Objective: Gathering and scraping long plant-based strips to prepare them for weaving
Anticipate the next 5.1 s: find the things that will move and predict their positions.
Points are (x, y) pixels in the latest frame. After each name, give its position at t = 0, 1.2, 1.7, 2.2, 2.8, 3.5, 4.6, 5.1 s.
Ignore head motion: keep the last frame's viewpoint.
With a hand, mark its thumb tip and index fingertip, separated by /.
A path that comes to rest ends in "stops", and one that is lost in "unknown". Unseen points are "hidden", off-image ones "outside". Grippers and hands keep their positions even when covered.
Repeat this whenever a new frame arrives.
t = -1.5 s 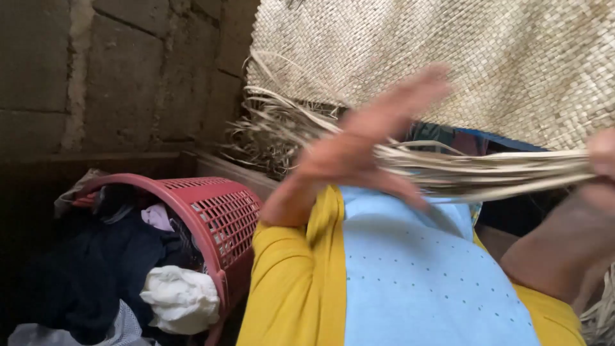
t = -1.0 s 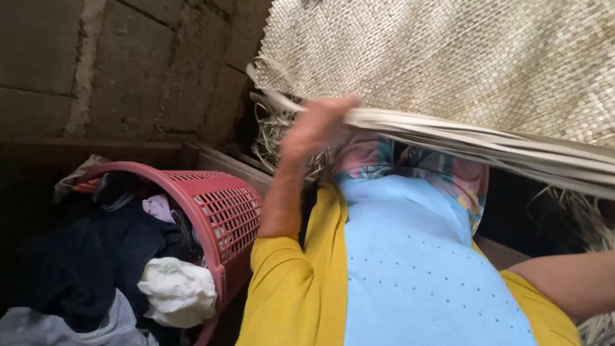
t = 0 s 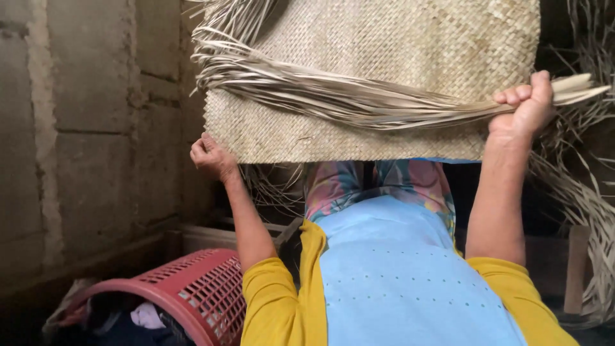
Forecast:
bundle of long dried leaf strips: (370, 101) (340, 106) (350, 101) (360, 97) (354, 186) (324, 202) (229, 232) (170, 164)
woven straw mat: (380, 58) (369, 64) (346, 104) (346, 104) (364, 93) (366, 98) stops
left hand: (203, 135)/(205, 140) (229, 109)/(210, 120) (231, 136)/(228, 132) (309, 149)/(305, 149) (356, 170)/(356, 160) (432, 148)/(472, 79) (218, 207)/(225, 195) unknown
right hand: (538, 72)/(533, 94) (524, 81)/(522, 99) unknown

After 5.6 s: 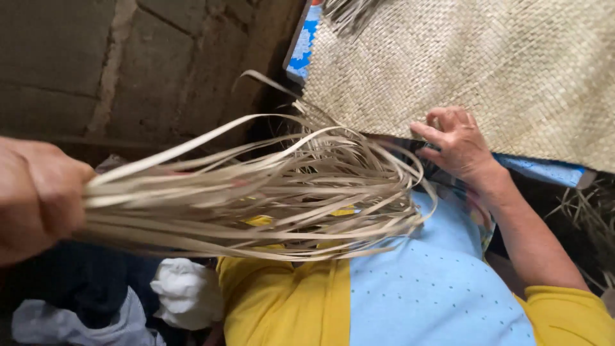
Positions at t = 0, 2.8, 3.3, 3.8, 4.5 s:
bundle of long dried leaf strips: (269, 197) (411, 216) (377, 181) (388, 178) (407, 184)
woven straw mat: (461, 62) (496, 93) (496, 93) (497, 59) (527, 35)
left hand: (77, 228)/(38, 207) (402, 97)/(405, 74) (282, 94)/(267, 93) (303, 104)/(299, 107) (302, 105)/(298, 110)

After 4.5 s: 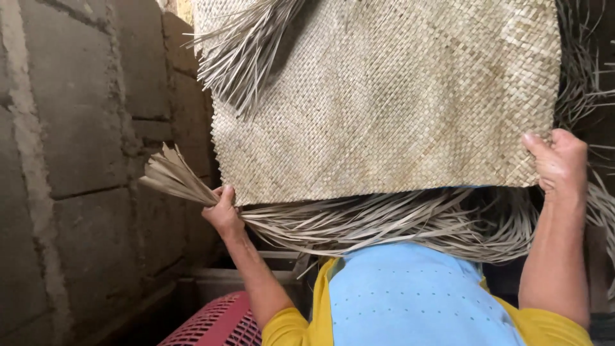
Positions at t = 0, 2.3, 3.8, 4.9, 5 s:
bundle of long dried leaf strips: (346, 226) (530, 281) (444, 228) (466, 225) (467, 222)
woven straw mat: (384, 96) (398, 150) stops
left hand: (229, 186)/(227, 191) (508, 231)/(490, 207) (345, 179)/(391, 139) (398, 174)/(392, 163) (413, 194)/(411, 190)
right hand: (525, 136)/(532, 139) outside (435, 255)/(427, 256) (451, 247)/(439, 243) (450, 246)/(444, 244)

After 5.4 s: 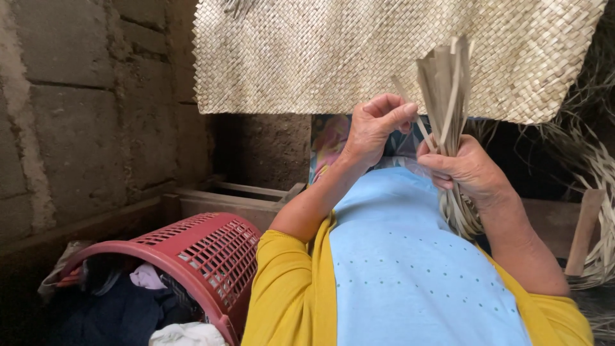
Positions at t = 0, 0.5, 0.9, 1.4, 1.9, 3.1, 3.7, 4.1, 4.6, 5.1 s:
bundle of long dried leaf strips: (448, 135) (457, 137) (471, 132) (469, 133) (460, 138) (478, 131) (465, 126) (476, 141) (452, 131) (435, 131)
left hand: (414, 108)/(409, 115) (419, 103)/(413, 103) (412, 111)/(406, 108) (408, 112)/(414, 107) (400, 97)/(404, 91) (423, 111)/(424, 110) (409, 100)/(411, 96) (342, 40)/(343, 35) (432, 85)/(439, 78) (432, 86)/(429, 76)
right hand: (421, 157)/(421, 160) (425, 140)/(426, 142) (436, 135)/(436, 138) (433, 134)/(433, 137) (422, 141)/(425, 144) (445, 133)/(438, 150) (428, 135)/(424, 142) (433, 149)/(433, 162) (419, 136)/(420, 141) (403, 142)/(404, 143)

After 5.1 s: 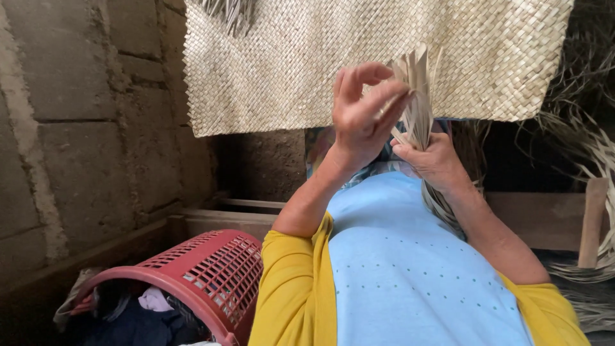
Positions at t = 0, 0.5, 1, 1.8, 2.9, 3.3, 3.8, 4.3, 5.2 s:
bundle of long dried leaf strips: (420, 135) (441, 129) (438, 131) (430, 131) (424, 127) (425, 127) (426, 127) (443, 124) (448, 125)
left hand: (409, 93)/(404, 84) (361, 89)/(358, 85) (365, 92)/(373, 86) (404, 100)/(403, 88) (398, 87)/(389, 64) (397, 90)/(397, 64) (410, 102)/(407, 98) (389, 116)/(393, 111) (389, 105)/(385, 101)
right hand: (393, 147)/(394, 148) (412, 138)/(413, 142) (406, 141)/(415, 147) (399, 141)/(409, 152) (393, 143)/(419, 157) (394, 144)/(415, 155) (396, 145)/(409, 151) (415, 122)/(419, 136) (411, 129)/(413, 124)

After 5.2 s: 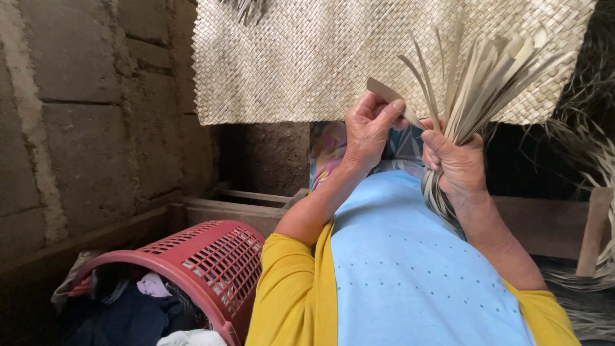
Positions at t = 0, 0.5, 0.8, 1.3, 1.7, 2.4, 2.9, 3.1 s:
bundle of long dried leaf strips: (459, 125) (462, 125) (458, 129) (475, 125) (465, 127) (470, 127) (468, 122) (458, 122)
left hand: (400, 102)/(396, 98) (408, 108)/(413, 102) (399, 99)/(405, 94) (406, 96)/(409, 104) (409, 104)/(412, 100) (438, 127)/(444, 89) (426, 74)/(437, 84) (457, 102)/(450, 94)
right hand: (421, 128)/(423, 122) (427, 120)/(430, 132) (423, 125)/(420, 135) (440, 124)/(433, 132) (431, 127)/(427, 135) (438, 131)/(434, 132) (444, 133)/(432, 121) (433, 135)/(423, 126)

